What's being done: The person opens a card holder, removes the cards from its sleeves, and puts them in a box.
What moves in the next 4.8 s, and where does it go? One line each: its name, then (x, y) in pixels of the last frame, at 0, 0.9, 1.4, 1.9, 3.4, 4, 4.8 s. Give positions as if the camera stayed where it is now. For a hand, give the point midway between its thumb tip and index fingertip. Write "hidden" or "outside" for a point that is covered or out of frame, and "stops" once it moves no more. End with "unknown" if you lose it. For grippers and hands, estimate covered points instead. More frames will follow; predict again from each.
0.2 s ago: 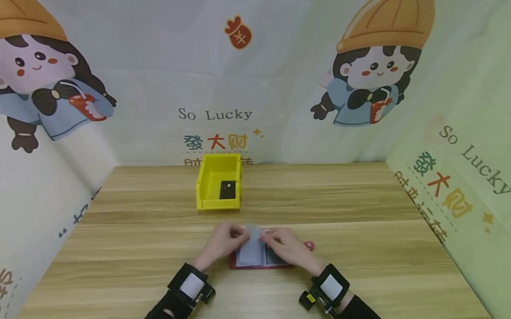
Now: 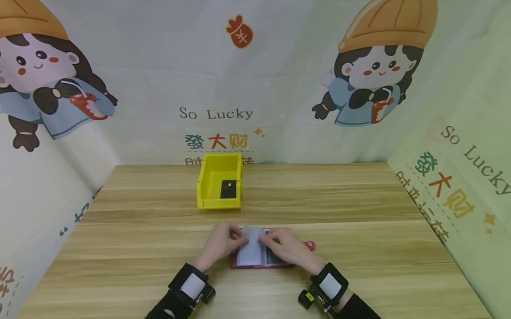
left hand: (242, 232) (261, 233) (259, 232) (260, 232) (261, 233) (257, 234) (251, 232)
right hand: (258, 237) (278, 240) stops

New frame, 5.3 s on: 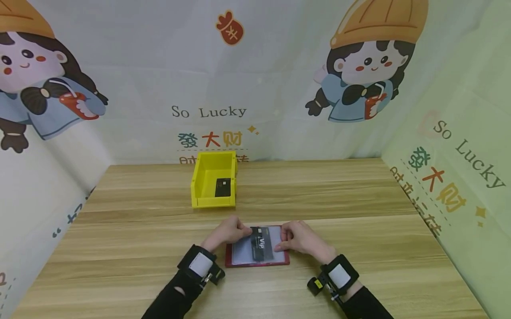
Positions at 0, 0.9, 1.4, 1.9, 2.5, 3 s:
black VIP card: (262, 244) (247, 240) (250, 240) (236, 216) (215, 180) hidden
left hand: (242, 231) (232, 226) (235, 224) (226, 207) (206, 175) unknown
right hand: (272, 239) (271, 240) (254, 229) (249, 218) (277, 209) unknown

